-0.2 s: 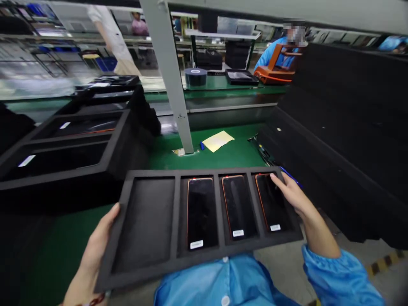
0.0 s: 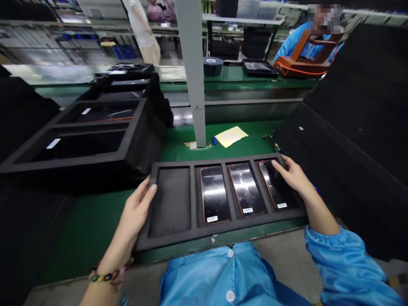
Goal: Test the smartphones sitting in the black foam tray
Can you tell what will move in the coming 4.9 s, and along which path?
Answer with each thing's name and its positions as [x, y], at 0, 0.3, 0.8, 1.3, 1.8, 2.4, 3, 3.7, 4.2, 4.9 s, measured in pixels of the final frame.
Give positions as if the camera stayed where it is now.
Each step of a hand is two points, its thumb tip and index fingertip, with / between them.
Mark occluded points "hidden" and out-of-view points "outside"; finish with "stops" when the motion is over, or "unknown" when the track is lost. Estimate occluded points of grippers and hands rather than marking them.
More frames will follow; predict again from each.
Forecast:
black foam tray: [220, 197] [224, 190] [217, 188] stops
orange-edged smartphone: [214, 195] [215, 187] [207, 184] stops
orange-edged smartphone: [246, 190] [245, 183] [238, 182] stops
orange-edged smartphone: [277, 184] [272, 176] [264, 172] [264, 172] [264, 172] [264, 172] [264, 172] [267, 177] stops
left hand: [156, 183]/[153, 176] [178, 184]/[171, 166] [225, 193]/[232, 171] [222, 197]/[221, 188] [220, 200]/[220, 196] [223, 210]/[217, 196] [221, 199]/[214, 192] [222, 196]/[215, 188] [215, 176]/[217, 169] [215, 179]/[213, 159]
right hand: [271, 160]/[273, 155] [263, 162]/[269, 151] [253, 169]/[256, 152] [238, 176]/[245, 154] [230, 178]/[234, 156] [226, 181]/[228, 160] [259, 183]/[260, 173] [266, 178]/[275, 176] [243, 190]/[248, 176] [275, 188]/[275, 176]

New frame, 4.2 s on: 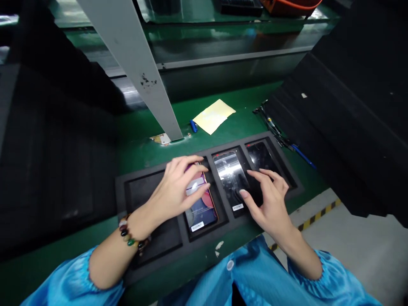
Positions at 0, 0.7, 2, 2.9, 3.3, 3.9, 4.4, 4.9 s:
left hand: [205, 183]/[206, 172] [205, 185]/[197, 157] [194, 173]/[198, 158] [197, 185]/[199, 160] [196, 181]/[198, 160] [195, 180]/[198, 159] [191, 184]/[198, 175] [187, 187]/[197, 177]
right hand: [242, 191]/[245, 173] [280, 184]/[277, 168] [260, 168]/[252, 151] [251, 192]/[239, 174] [247, 189]/[236, 172] [287, 171]/[279, 163] [268, 164]/[258, 152] [250, 183]/[237, 175]

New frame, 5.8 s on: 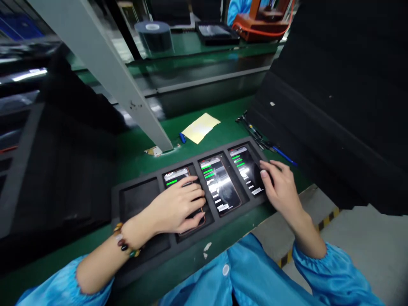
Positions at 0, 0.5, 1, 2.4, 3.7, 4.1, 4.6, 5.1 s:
orange-edged smartphone: [184, 199] [181, 200] [184, 213] [188, 217] stops
orange-edged smartphone: [220, 184] [220, 184] [220, 184] [223, 186] [224, 196] stops
orange-edged smartphone: [249, 172] [250, 172] [257, 179] stops
left hand: [204, 213]/[206, 207] [212, 232]/[193, 221] [221, 259]/[196, 232] outside [166, 229]/[178, 215] [169, 229]/[182, 213] [169, 229]/[181, 213] [181, 242]/[188, 220]
right hand: [262, 174]/[258, 163] [263, 164]/[253, 159] [265, 159]/[252, 161] [227, 182]/[231, 160] [256, 185]/[241, 177] [273, 181]/[258, 172] [268, 182]/[254, 175] [259, 190]/[252, 173]

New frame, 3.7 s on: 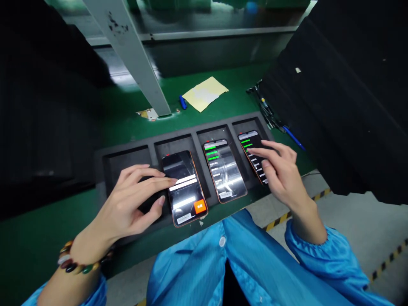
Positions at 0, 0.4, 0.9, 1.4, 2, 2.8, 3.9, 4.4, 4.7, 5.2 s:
left hand: [161, 197]/[175, 185] [164, 197]/[179, 183] [163, 197]/[178, 182] [176, 211]/[185, 190] [177, 205]/[183, 201] [193, 221]/[206, 221] [168, 234]/[181, 215] [165, 231]/[178, 208] [175, 223]/[171, 194] [157, 203]/[164, 178]
right hand: [262, 162]/[246, 152] [281, 159]/[265, 149] [274, 161]/[260, 153] [265, 168]/[260, 149] [267, 184]/[278, 148] [221, 210]/[236, 173] [259, 199]/[268, 178] [257, 212]/[244, 191] [292, 161]/[286, 146] [291, 138]/[292, 136]

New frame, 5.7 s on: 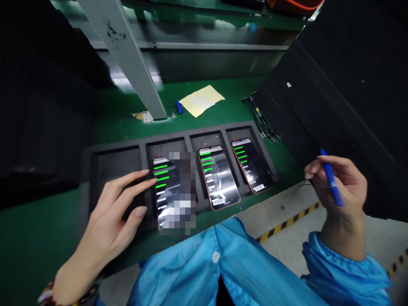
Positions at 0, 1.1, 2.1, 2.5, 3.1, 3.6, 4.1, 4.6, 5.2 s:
blue pen: [330, 177] [269, 151] stops
left hand: [144, 202]/[156, 181] [153, 201]/[159, 185] [175, 203]/[184, 185] [245, 190]/[256, 179] [241, 165]/[250, 155] [240, 167]/[251, 161] [245, 170]/[258, 163] [248, 144]/[249, 137] [250, 145]/[246, 139]
right hand: [311, 167]/[310, 159] [257, 118]/[258, 111] unknown

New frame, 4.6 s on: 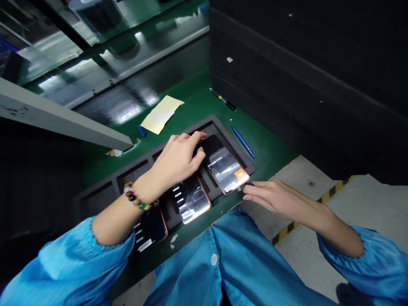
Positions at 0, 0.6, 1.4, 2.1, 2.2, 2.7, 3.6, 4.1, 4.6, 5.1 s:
short black adapter cable: hidden hidden hidden [314, 169] [318, 186] [214, 232] [215, 223] [215, 217] stops
short black adapter cable: hidden hidden hidden [289, 191] [300, 193] hidden hidden [223, 228] [226, 242] [167, 264]
left hand: [203, 147]/[208, 137] [205, 148]/[205, 140] [203, 140]/[201, 135] [176, 149]/[179, 139] [168, 154]/[173, 144] [169, 162]/[171, 155] [170, 157]/[169, 161] [225, 264]/[228, 256] [229, 253]/[235, 255] [126, 234]/[124, 203]
right hand: [245, 199]/[250, 203] [245, 192]/[248, 196] [256, 179]/[248, 181] [312, 171]/[325, 146] [306, 185]/[316, 160] [204, 240]/[201, 233] [204, 226]/[206, 223] [227, 211]/[217, 198] [221, 254]/[208, 250] [164, 273]/[162, 264]

